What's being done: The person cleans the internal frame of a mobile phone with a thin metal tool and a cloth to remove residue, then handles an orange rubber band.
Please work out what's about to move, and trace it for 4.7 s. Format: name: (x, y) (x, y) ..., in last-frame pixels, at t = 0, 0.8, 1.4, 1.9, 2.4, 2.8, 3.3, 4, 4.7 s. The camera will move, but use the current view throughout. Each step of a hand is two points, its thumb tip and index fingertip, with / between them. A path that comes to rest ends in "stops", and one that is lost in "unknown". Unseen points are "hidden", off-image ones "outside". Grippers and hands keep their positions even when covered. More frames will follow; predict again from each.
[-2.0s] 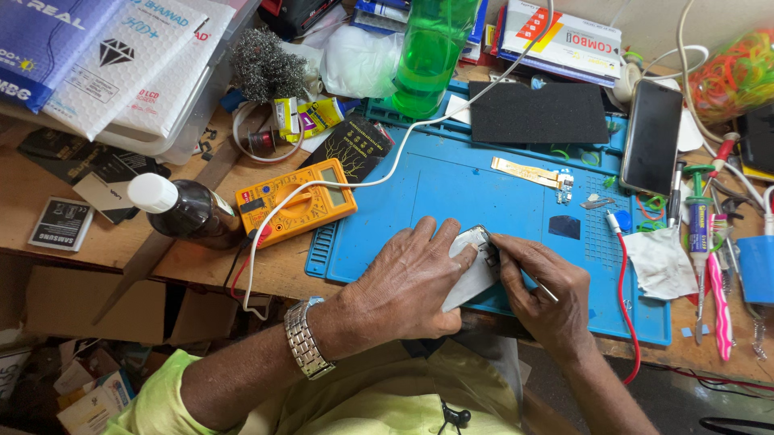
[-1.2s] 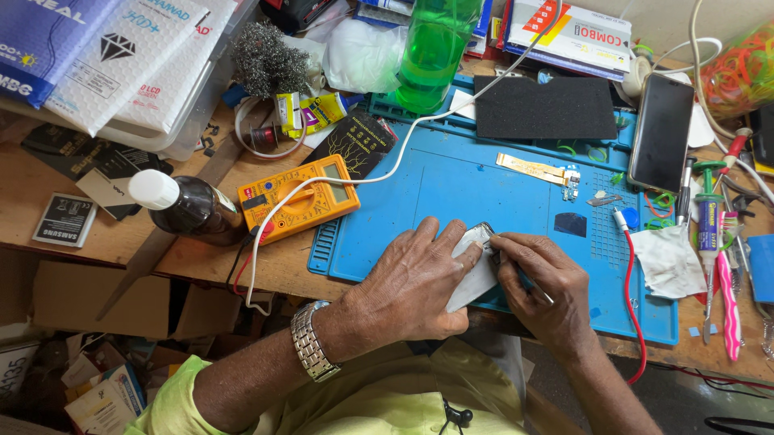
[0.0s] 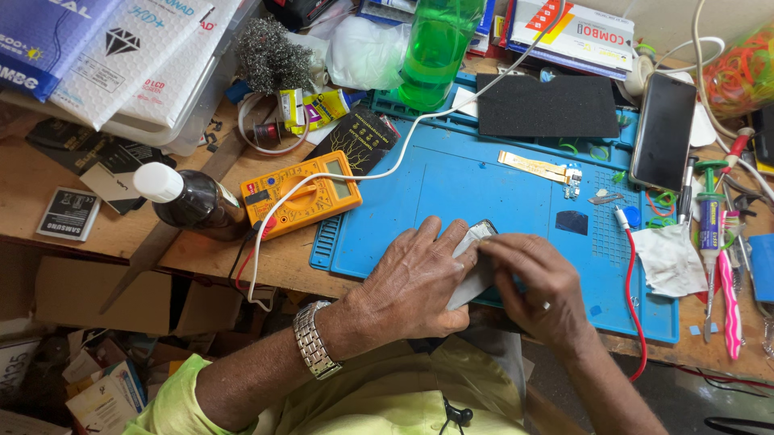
thin metal tool: (532, 294) (515, 228) (519, 228) (524, 251) (526, 280) (524, 278) (519, 232) (529, 227) (538, 246)
right hand: (497, 263)/(484, 245) (490, 228)/(489, 211) (497, 226)/(494, 211) (499, 242)/(493, 224) (498, 255)/(492, 234) (498, 253)/(492, 234) (496, 233)/(493, 217) (499, 226)/(496, 209) (508, 234)/(502, 221)

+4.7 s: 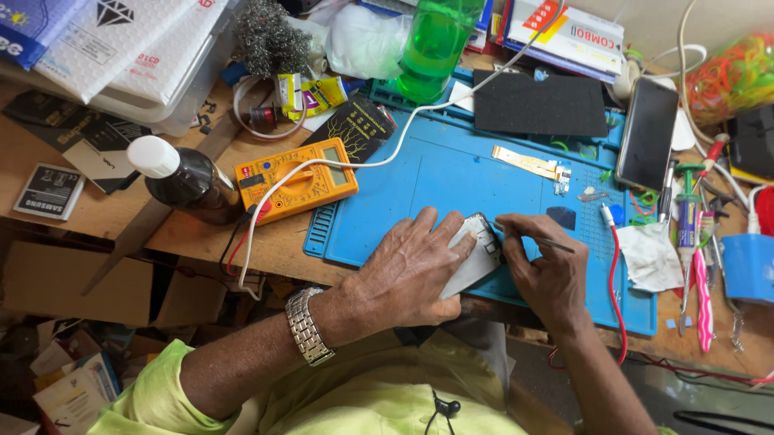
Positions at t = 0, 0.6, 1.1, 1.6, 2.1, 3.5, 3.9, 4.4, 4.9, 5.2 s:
grey phone frame: (466, 261) (466, 260) (465, 260) (465, 261) (465, 264) (443, 267) (443, 265) (442, 265) (439, 265) (434, 267)
thin metal tool: (536, 238) (536, 239) (534, 273) (531, 265) (525, 249) (505, 233) (499, 222) hidden hidden hidden
left hand: (446, 299)/(457, 246) (446, 299)/(457, 248) (447, 301)/(461, 243) (447, 300)/(463, 241) (444, 301)/(457, 250) (434, 314)/(433, 250) stops
right hand: (506, 225)/(502, 212) (506, 229)/(504, 213) (504, 248)/(499, 228) (501, 241)/(494, 221) (497, 235)/(490, 218) (485, 223)/(479, 209) (485, 220)/(476, 207) (474, 223)/(467, 213) (474, 222)/(467, 210) (456, 233)/(448, 218)

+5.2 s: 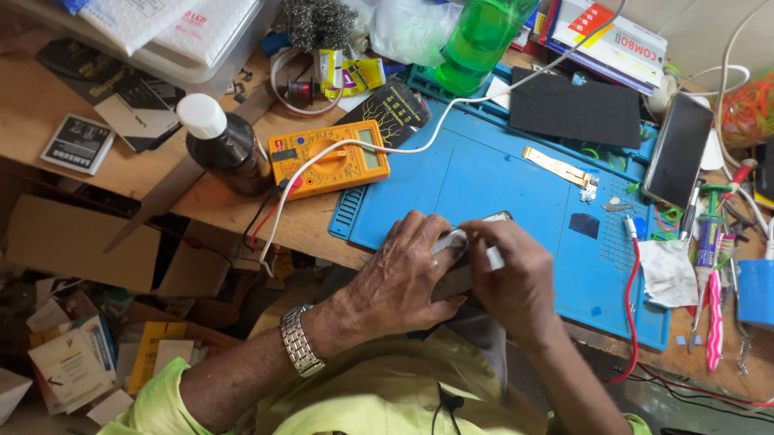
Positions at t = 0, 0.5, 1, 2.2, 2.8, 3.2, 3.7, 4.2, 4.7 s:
thin metal tool: hidden (524, 224) hidden (517, 225) (513, 224) (515, 221) (510, 222) (532, 221) (556, 213)
right hand: (486, 226)/(481, 210) (505, 225)/(507, 214) (484, 234)/(482, 224) (499, 224)/(505, 216) (496, 223)/(504, 218) (501, 220)/(508, 217) (497, 221)/(505, 217) (504, 218)/(508, 216) (521, 217)/(519, 212)

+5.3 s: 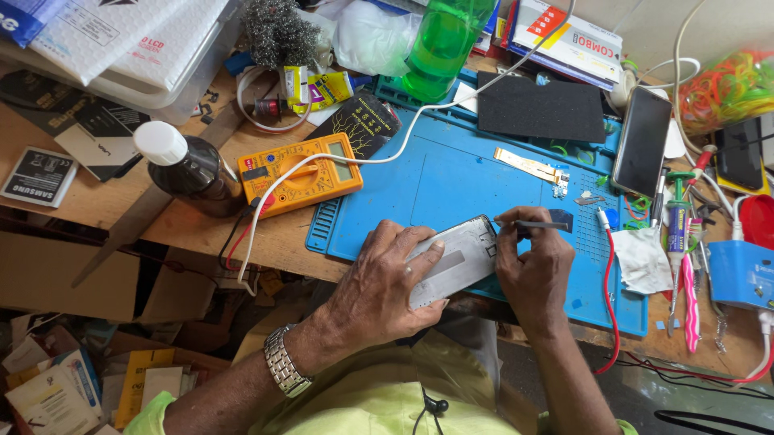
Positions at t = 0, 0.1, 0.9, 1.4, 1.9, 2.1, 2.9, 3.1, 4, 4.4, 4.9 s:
grey phone frame: (445, 262) (446, 261) (451, 265) (465, 258) (448, 262) (451, 256) (448, 254) (451, 254) (448, 253) stops
thin metal tool: (532, 224) (535, 231) (611, 249) (673, 264) stops
white cloth: (642, 260) (642, 260) (642, 260) (677, 281) (433, 230) (525, 214) (488, 223) (527, 289) (510, 246) (486, 230) (476, 220)
left hand: (437, 305)/(437, 246) (436, 304)/(436, 245) (440, 306)/(447, 246) (433, 307)/(450, 228) (424, 298)/(419, 237) (424, 297)/(417, 240) (427, 295)/(419, 235) (427, 296)/(420, 234) (428, 297)/(419, 231) (424, 296)/(422, 231) (422, 297)/(421, 231)
right hand: (506, 225)/(509, 222) (508, 226)/(507, 222) (576, 261)/(593, 225) (688, 272)/(686, 268) (454, 231)/(451, 224) (531, 215)/(526, 207) (503, 253)/(490, 243) (545, 285)/(531, 275) (526, 244)/(525, 239) (497, 219)/(496, 216) (498, 230)/(504, 235)

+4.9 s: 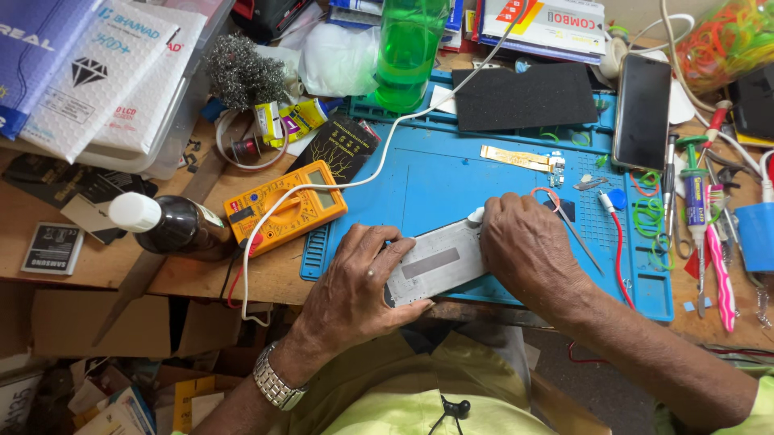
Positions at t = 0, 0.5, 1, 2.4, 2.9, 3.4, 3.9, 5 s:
thin metal tool: (577, 234) (577, 234) (577, 234) (584, 212) (639, 190) (576, 249) (578, 200) (529, 230)
white cloth: (476, 216) (546, 217) (532, 191) (634, 202) stops
orange rubber band: (545, 199) (545, 199) (545, 199) (545, 199) (616, 195) (535, 205) stops
right hand: (500, 224)/(508, 228) (562, 217)/(555, 217) (546, 177)/(543, 159) (591, 253)/(585, 230) (603, 239)/(605, 205) (596, 288)/(589, 251) (559, 242)/(567, 230) (496, 251)/(492, 232)

